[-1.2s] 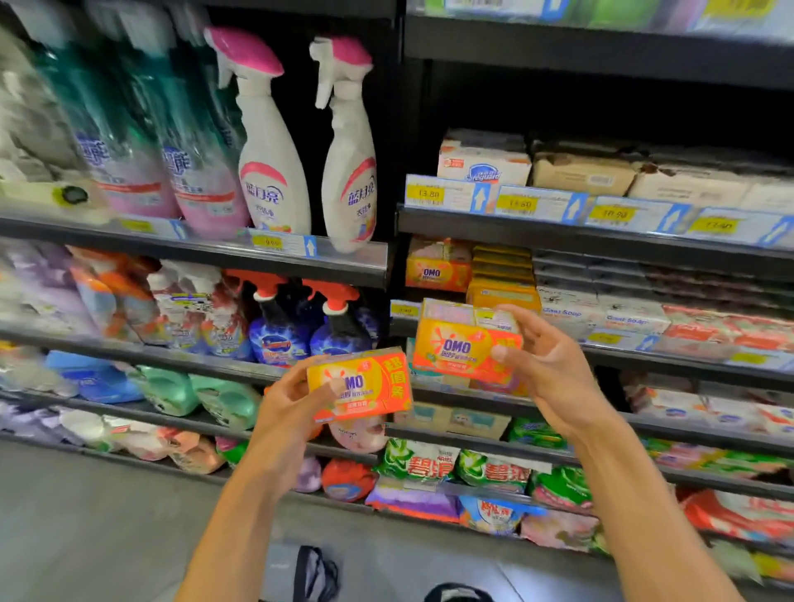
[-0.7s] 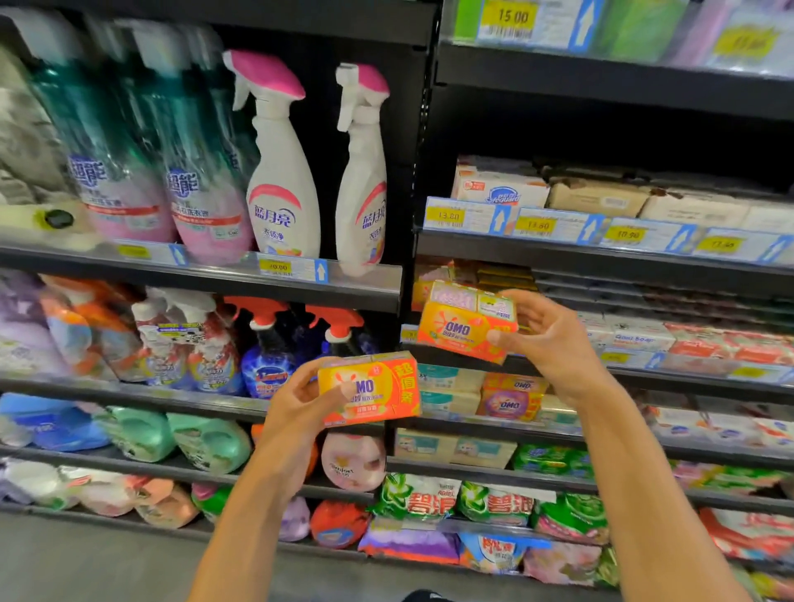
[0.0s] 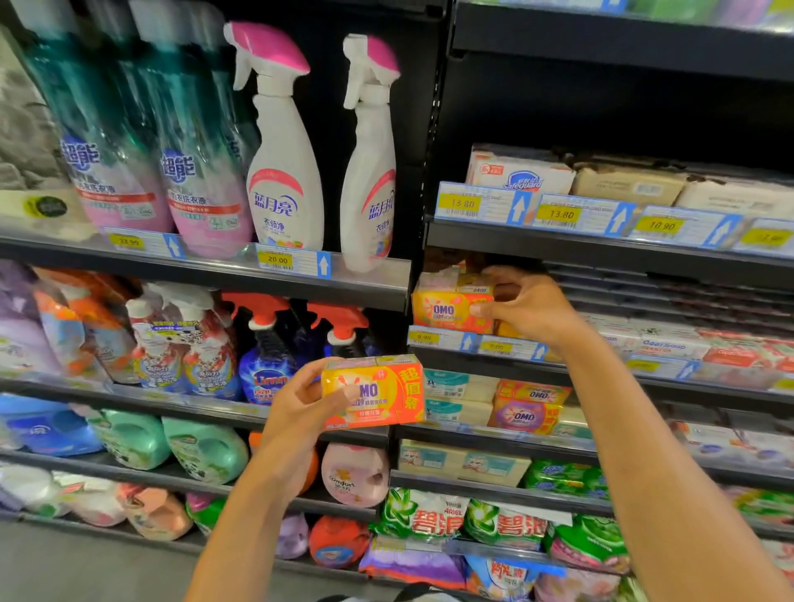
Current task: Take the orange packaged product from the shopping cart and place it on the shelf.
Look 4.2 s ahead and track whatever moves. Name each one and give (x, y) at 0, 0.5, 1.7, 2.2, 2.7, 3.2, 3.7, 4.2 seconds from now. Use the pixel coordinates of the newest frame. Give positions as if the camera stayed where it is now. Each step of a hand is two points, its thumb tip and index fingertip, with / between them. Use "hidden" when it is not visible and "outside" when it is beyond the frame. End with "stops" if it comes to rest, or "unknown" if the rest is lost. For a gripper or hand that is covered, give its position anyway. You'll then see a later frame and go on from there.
orange OMO soap pack: (453, 303) (451, 304) (484, 275) stops
orange OMO soap pack: (373, 391) (389, 391) (468, 369) (478, 304) (460, 304) (461, 301) (456, 310) (458, 313)
left hand: (359, 393)/(348, 363) (375, 393)/(366, 363) (427, 348)/(435, 332) (414, 397)/(432, 355) stops
right hand: (470, 308)/(480, 273) (462, 312)/(476, 278) (486, 378)/(476, 330) (495, 320)/(495, 273) (468, 314)/(474, 270) (469, 304)/(477, 263) (461, 323)/(472, 278) (464, 323)/(474, 283)

